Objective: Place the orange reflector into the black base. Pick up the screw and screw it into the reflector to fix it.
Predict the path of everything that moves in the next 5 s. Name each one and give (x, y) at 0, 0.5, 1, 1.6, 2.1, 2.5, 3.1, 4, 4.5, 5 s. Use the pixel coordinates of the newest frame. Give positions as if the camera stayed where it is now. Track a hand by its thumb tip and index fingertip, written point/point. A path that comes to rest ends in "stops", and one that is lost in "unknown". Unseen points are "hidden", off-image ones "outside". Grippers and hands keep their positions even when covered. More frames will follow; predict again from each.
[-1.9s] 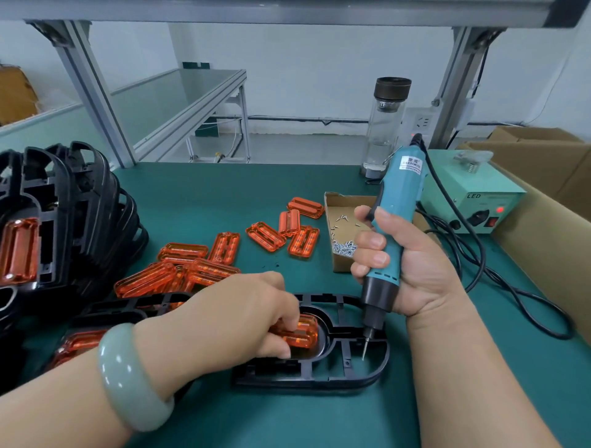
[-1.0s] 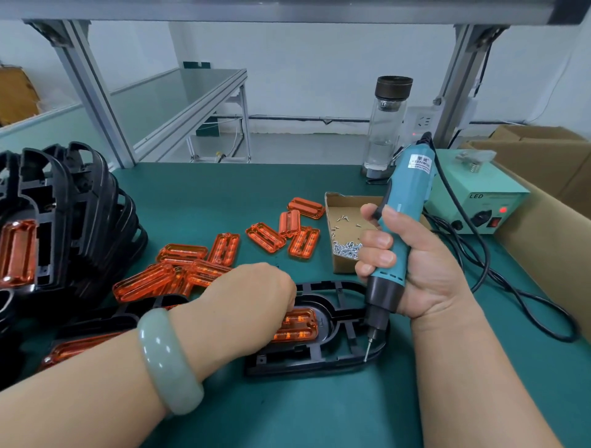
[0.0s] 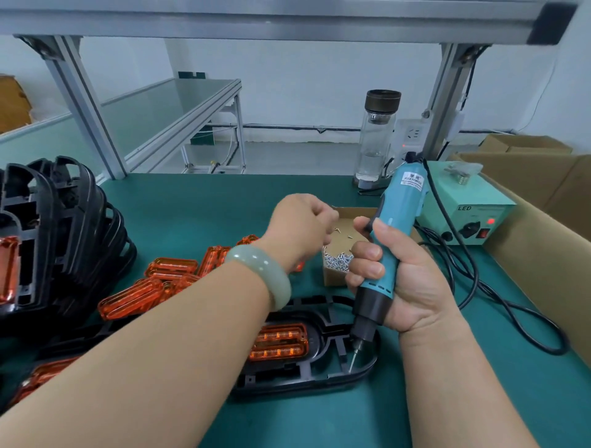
teal electric screwdriver: (391, 245) (398, 245) (409, 250) (402, 254) (405, 250) (406, 254) (415, 253) (409, 224) (398, 214) (352, 198)
small silver screw: hidden hidden hidden hidden hidden hidden (302, 289) (304, 329) (303, 336) (297, 338)
left hand: (331, 210)/(333, 223) (293, 257)/(294, 265) (275, 283)/(293, 289) (286, 287)/(297, 311) (290, 283)/(299, 312) (298, 278)/(305, 300) (295, 288)/(298, 276) (285, 327)/(283, 342) (287, 326)/(293, 336) (285, 317)/(292, 324)
right hand: (372, 221)/(358, 222) (384, 210)/(377, 213) (398, 211)/(396, 224) (392, 215)/(390, 229) (393, 216)/(393, 226) (399, 216)/(398, 234) (406, 214)/(407, 230) (362, 210)/(370, 216) (342, 214)/(352, 215) (295, 226)/(300, 214)

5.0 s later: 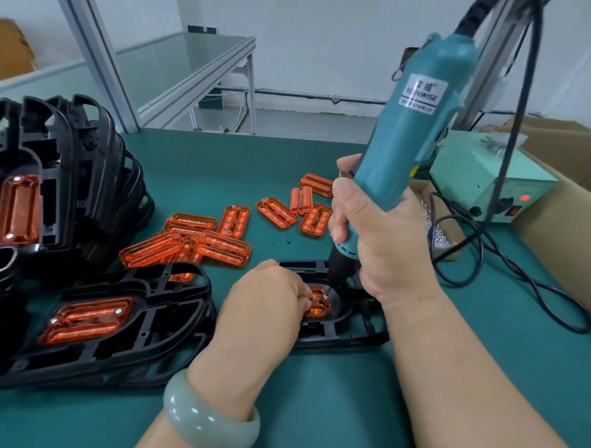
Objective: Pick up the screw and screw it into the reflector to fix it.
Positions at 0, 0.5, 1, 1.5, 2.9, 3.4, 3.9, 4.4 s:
teal electric screwdriver: (402, 152) (398, 153) (409, 159) (458, 176) (452, 216) (445, 226) (440, 225) (443, 221)
left hand: (309, 279)/(314, 286) (309, 284)/(313, 289) (310, 285)/(312, 288) (313, 262)/(315, 248) (298, 244)/(307, 219) (309, 244)/(324, 253) (316, 247)/(333, 246) (315, 248)/(324, 262)
right hand: (334, 181)/(340, 168) (328, 190)/(333, 175) (337, 190)/(347, 175) (398, 173)/(401, 167) (426, 181)/(433, 199) (437, 186)/(442, 202) (431, 185)/(433, 201) (429, 182)/(429, 202)

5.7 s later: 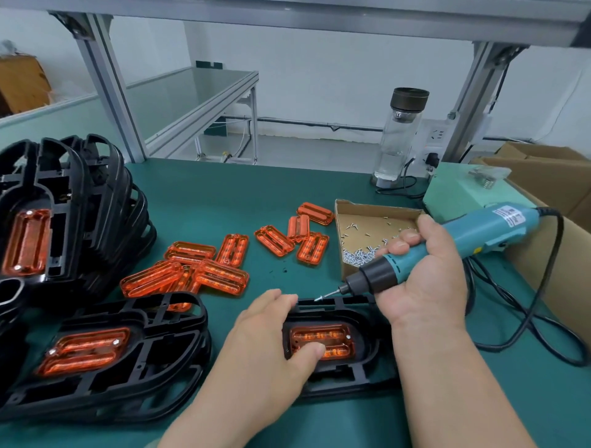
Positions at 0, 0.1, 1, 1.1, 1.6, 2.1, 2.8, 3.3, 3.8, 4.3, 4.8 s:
teal electric screwdriver: (443, 245) (437, 240) (401, 228) (399, 227) (401, 221) (392, 214) (375, 206) (373, 209) (359, 208) (366, 214) (374, 218)
small silver screw: (319, 298) (318, 312) (301, 339) (301, 339) (302, 339) (295, 340) (290, 343) (292, 343) (289, 345) (292, 342) (299, 336)
left hand: (322, 336)/(297, 276) (318, 342)/(293, 284) (316, 347)/(295, 288) (316, 347)/(295, 288) (316, 348)/(296, 289) (315, 346)/(296, 286) (313, 351)/(315, 301) (313, 350)/(308, 311) (313, 348)/(308, 312) (314, 347)/(305, 308) (317, 347)/(312, 310)
right hand: (415, 212)/(423, 228) (405, 211)/(413, 225) (353, 219)/(361, 219) (350, 221)/(359, 220) (346, 220)/(353, 215) (333, 227)/(337, 216) (310, 233)/(308, 208) (307, 239)/(315, 221) (300, 241)/(302, 222) (311, 234)/(313, 215) (322, 226)/(320, 212)

